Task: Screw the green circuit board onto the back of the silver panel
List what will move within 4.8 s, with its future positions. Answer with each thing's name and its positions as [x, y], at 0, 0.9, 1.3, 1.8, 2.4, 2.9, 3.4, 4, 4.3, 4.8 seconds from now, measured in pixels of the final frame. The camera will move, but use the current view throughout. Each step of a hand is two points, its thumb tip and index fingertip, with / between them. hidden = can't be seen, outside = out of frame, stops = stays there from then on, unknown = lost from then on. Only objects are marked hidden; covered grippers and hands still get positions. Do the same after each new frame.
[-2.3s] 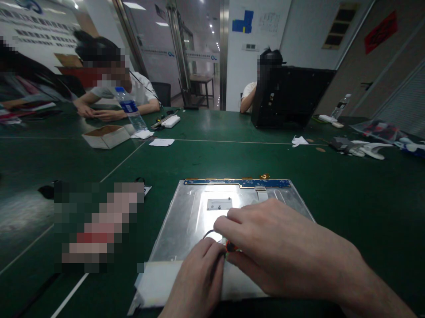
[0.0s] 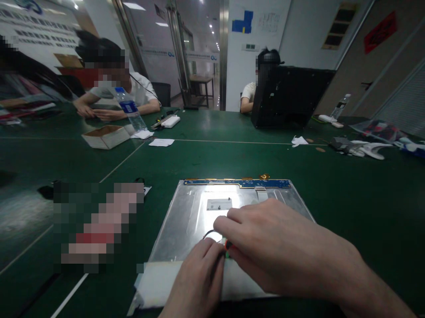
right hand: [237, 255]/[228, 247] [237, 259]/[228, 249] [236, 253]/[227, 247] [236, 251]/[227, 248] [235, 252]/[228, 248] [236, 253]/[228, 250] [239, 261]/[225, 251] [238, 250]/[226, 250] [231, 253]/[231, 251] [231, 248]/[230, 247]

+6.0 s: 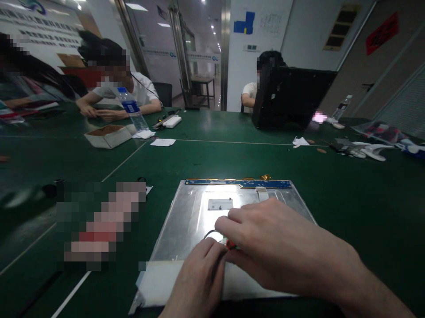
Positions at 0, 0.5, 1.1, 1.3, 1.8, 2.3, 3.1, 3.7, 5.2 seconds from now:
right hand: [233, 251]/[228, 246] [233, 247]/[226, 244] [233, 246]/[229, 245] [235, 258]/[230, 250] [233, 253]/[228, 248] [235, 250]/[227, 245] [234, 251]/[227, 248] [237, 259]/[229, 253] [234, 259]/[227, 249]

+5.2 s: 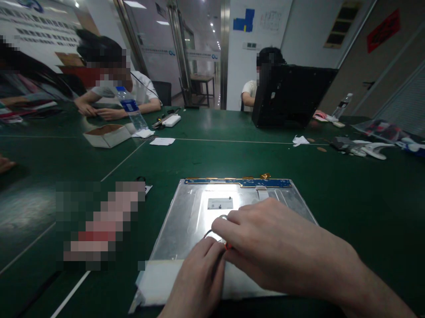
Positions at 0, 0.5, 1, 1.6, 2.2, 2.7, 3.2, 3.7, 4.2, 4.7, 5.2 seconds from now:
right hand: [234, 258]/[227, 248] [233, 254]/[226, 246] [236, 259]/[227, 251] [235, 249]/[229, 249] [237, 254]/[227, 251] [233, 251]/[226, 245] [231, 252]/[225, 247] [234, 257]/[225, 247] [233, 253]/[225, 246] [232, 244]/[224, 242] [235, 246]/[225, 246]

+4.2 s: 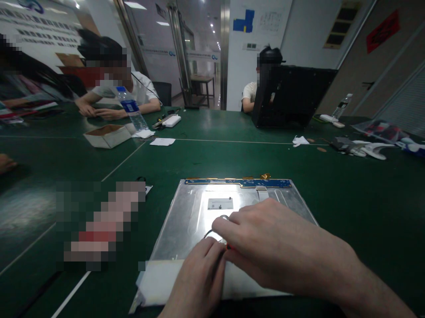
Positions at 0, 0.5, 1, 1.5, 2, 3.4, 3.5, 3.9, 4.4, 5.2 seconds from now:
red and black screwdriver: [230, 246] [228, 243] [227, 245] [228, 243] [227, 243] [229, 242] [230, 240] [230, 241] [230, 237] [230, 243]
right hand: [234, 253]/[226, 246] [232, 245]/[225, 242] [235, 246]/[226, 246] [232, 250]/[226, 246] [232, 248]/[226, 245] [229, 252]/[226, 245] [227, 254]/[226, 238] [232, 251]/[226, 244] [220, 245]/[227, 239] [224, 245]/[226, 245]

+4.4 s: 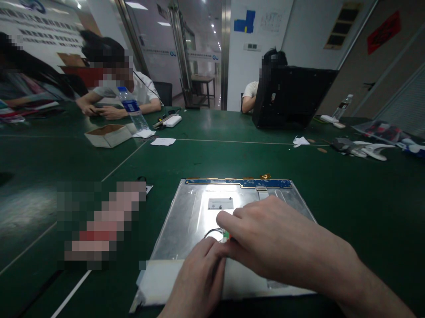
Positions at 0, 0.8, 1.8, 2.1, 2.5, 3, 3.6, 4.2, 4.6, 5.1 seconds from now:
red and black screwdriver: [231, 237] [230, 243] [230, 239] [230, 240] [231, 243] [231, 245] [231, 243] [230, 244] [231, 244] [231, 240]
right hand: [221, 245]/[228, 238] [225, 245]/[226, 245] [225, 250]/[226, 237] [224, 247]/[225, 240] [226, 257]/[228, 240] [231, 260]/[228, 245] [232, 250]/[226, 243] [230, 255]/[226, 243] [231, 249]/[226, 244] [226, 244]/[227, 240]

